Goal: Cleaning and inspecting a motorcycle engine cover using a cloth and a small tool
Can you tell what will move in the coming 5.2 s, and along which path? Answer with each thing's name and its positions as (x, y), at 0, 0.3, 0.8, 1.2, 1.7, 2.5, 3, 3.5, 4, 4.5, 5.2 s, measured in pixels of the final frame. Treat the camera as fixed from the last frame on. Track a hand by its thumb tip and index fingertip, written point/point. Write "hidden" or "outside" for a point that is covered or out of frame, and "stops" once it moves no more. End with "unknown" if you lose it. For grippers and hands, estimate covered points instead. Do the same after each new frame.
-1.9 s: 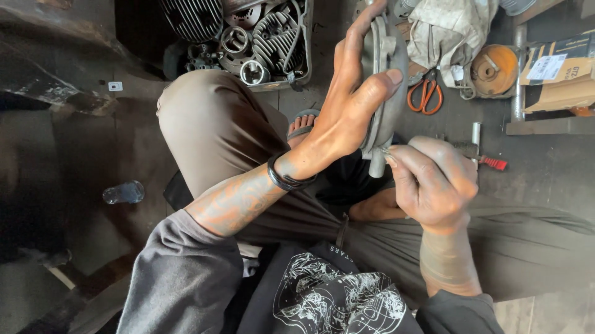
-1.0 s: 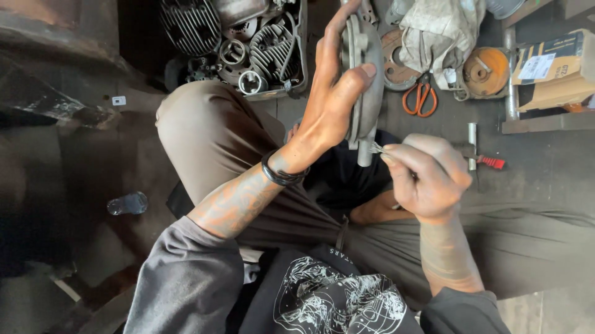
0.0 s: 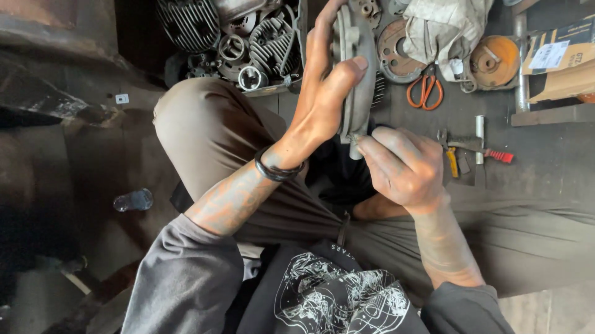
silver metal engine cover: (355, 72) (356, 71) (359, 74) (366, 81) (364, 77) (364, 82) (339, 65) (322, 62) (375, 60) (413, 54) (388, 63)
small wire brush with wire tail: (359, 141) (348, 152) (351, 148) (365, 141) (359, 142) (511, 156) (443, 174) (398, 146) (450, 140) (490, 148) (535, 147)
left hand: (356, 64)/outside (357, 64)/(345, 1) (367, 70)/(357, 4) (367, 72)/(367, 6) (365, 71)/(355, 7) (308, 61)/(372, 21) (276, 37)/(323, 13) (261, 57)/outside (333, 61)/outside (357, 58)/(364, 8) (342, 3)/(358, 25)
right hand: (366, 146)/(361, 141) (357, 155)/(355, 150) (360, 149)/(357, 146) (367, 148)/(363, 141) (364, 147)/(356, 142) (530, 157)/(530, 152) (454, 175)/(462, 167) (407, 150)/(403, 139) (474, 128)/(471, 119) (520, 149)/(513, 127) (583, 145)/(570, 135)

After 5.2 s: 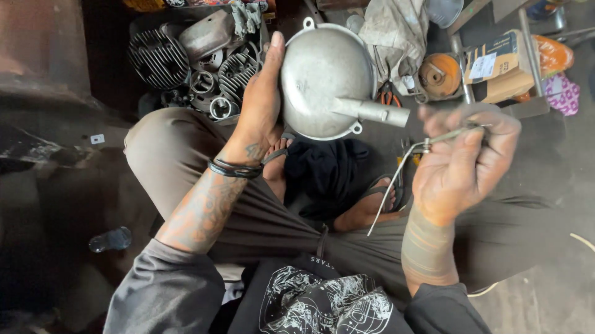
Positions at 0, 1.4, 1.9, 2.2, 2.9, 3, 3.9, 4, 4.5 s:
silver metal engine cover: (328, 83) (315, 72) (303, 66) (283, 53) (315, 73) (316, 74) (303, 68) (287, 55) (299, 65)
small wire brush with wire tail: (444, 137) (374, 141) (369, 143) (382, 118) (370, 121) (368, 119) (390, 132) (389, 127) (369, 121)
left hand: (279, 38)/(301, 55) (244, 42)/(251, 78) (235, 38)/(251, 71) (200, 24)/(232, 32) (252, 40)/(280, 47) (253, 40)/(280, 47) (233, 46)/(247, 69) (212, 27)/(234, 35) (236, 34)/(263, 32)
right hand: (473, 131)/(469, 126) (370, 112)/(373, 105) (362, 110)/(367, 118) (369, 95)/(370, 104) (372, 121)/(377, 120) (369, 121)/(373, 118) (381, 98)/(374, 93) (379, 94)/(380, 93) (370, 125)/(376, 120)

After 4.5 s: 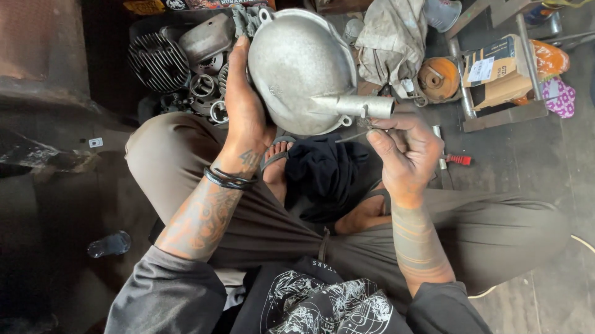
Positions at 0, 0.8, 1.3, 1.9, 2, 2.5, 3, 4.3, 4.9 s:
silver metal engine cover: (302, 72) (309, 77) (321, 109) (321, 120) (313, 95) (289, 69) (318, 87) (282, 63) (306, 75)
small wire brush with wire tail: (372, 128) (386, 136) (365, 152) (368, 140) (373, 132) (372, 127) (369, 131) (373, 117) (361, 130)
left hand: (240, 42)/(266, 39) (237, 46)/(259, 71) (253, 94)/(267, 100) (283, 106)/(278, 111) (250, 79)/(260, 90) (221, 42)/(255, 34) (264, 53)/(291, 61) (217, 36)/(245, 29) (237, 45)/(252, 35)
right hand: (373, 132)/(379, 127) (367, 120)/(372, 127) (367, 122)/(370, 125) (354, 114)/(354, 119) (359, 111)/(359, 112) (375, 131)/(381, 128) (372, 138)/(378, 135) (378, 114)/(379, 115) (360, 131)/(364, 129)

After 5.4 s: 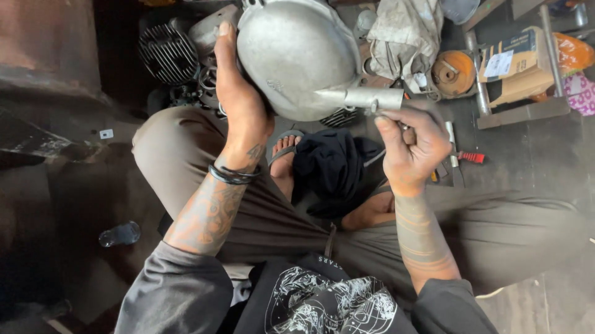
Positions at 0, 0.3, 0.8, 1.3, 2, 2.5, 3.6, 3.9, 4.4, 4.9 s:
silver metal engine cover: (298, 58) (316, 66) (288, 50) (308, 62) (292, 58) (307, 64) (317, 81) (324, 93) (316, 85) (323, 98)
small wire brush with wire tail: (377, 114) (384, 125) (382, 101) (387, 118) (393, 132) (383, 122) (412, 125) (379, 138) (401, 126) (376, 136)
left hand: (223, 30)/(246, 16) (246, 33)/(268, 31) (207, 37)/(214, 20) (233, 39)/(251, 23) (207, 41)/(232, 30) (237, 33)/(263, 20) (247, 33)/(268, 17) (262, 43)/(262, 77) (260, 36)/(273, 41) (273, 39)/(275, 66)
right hand: (380, 117)/(385, 113) (380, 122)/(386, 124) (379, 97)/(383, 97) (382, 116)/(388, 117) (384, 98)/(384, 91) (383, 124)/(387, 120) (413, 122)/(416, 120) (384, 132)/(388, 133) (404, 126)/(409, 125) (385, 139)/(378, 135)

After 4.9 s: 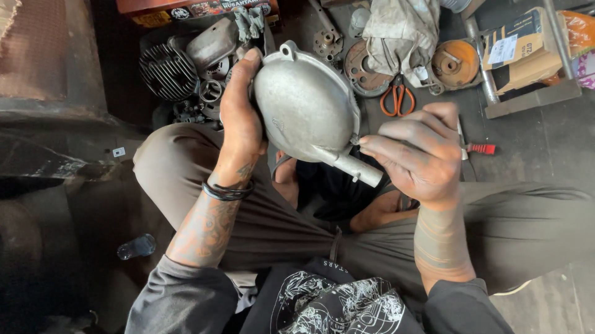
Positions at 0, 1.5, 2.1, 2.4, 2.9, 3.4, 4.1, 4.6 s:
silver metal engine cover: (307, 108) (285, 106) (277, 107) (282, 108) (279, 107) (291, 109) (293, 114) (294, 115)
small wire brush with wire tail: (359, 143) (370, 151) (364, 132) (363, 144) (369, 123) (352, 140) (347, 147) (338, 155)
left hand: (251, 56)/(257, 81) (219, 55)/(243, 52) (207, 63)/(231, 59) (205, 65)/(231, 56) (204, 62)/(237, 50) (226, 65)/(249, 61) (226, 74)/(238, 68) (229, 73)/(237, 88)
right hand: (368, 145)/(362, 142) (377, 151)/(376, 150) (363, 126)/(365, 121) (367, 146)/(369, 141) (371, 123)/(374, 122) (358, 136)/(355, 137) (345, 148)/(347, 148) (344, 151)/(343, 149)

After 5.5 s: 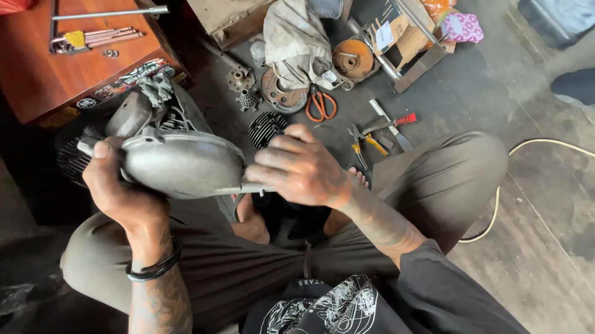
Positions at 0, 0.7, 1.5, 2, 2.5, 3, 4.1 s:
silver metal engine cover: (183, 164) (180, 165) (181, 171) (179, 168) (182, 167) (185, 163) (197, 169)
small wire brush with wire tail: (246, 173) (244, 177) (246, 180) (247, 178) (246, 177) (246, 173) (254, 196)
left hand: (98, 154)/(123, 144) (91, 153)/(126, 146) (91, 153)/(129, 149) (90, 152)/(126, 146) (95, 155)/(126, 148) (98, 148)/(122, 132) (105, 145)/(139, 146)
right hand: (256, 169)/(252, 175) (247, 178)/(249, 179) (249, 181)/(249, 179) (253, 173)/(251, 178) (249, 180)/(251, 179) (247, 182)/(249, 176) (261, 190)/(257, 189)

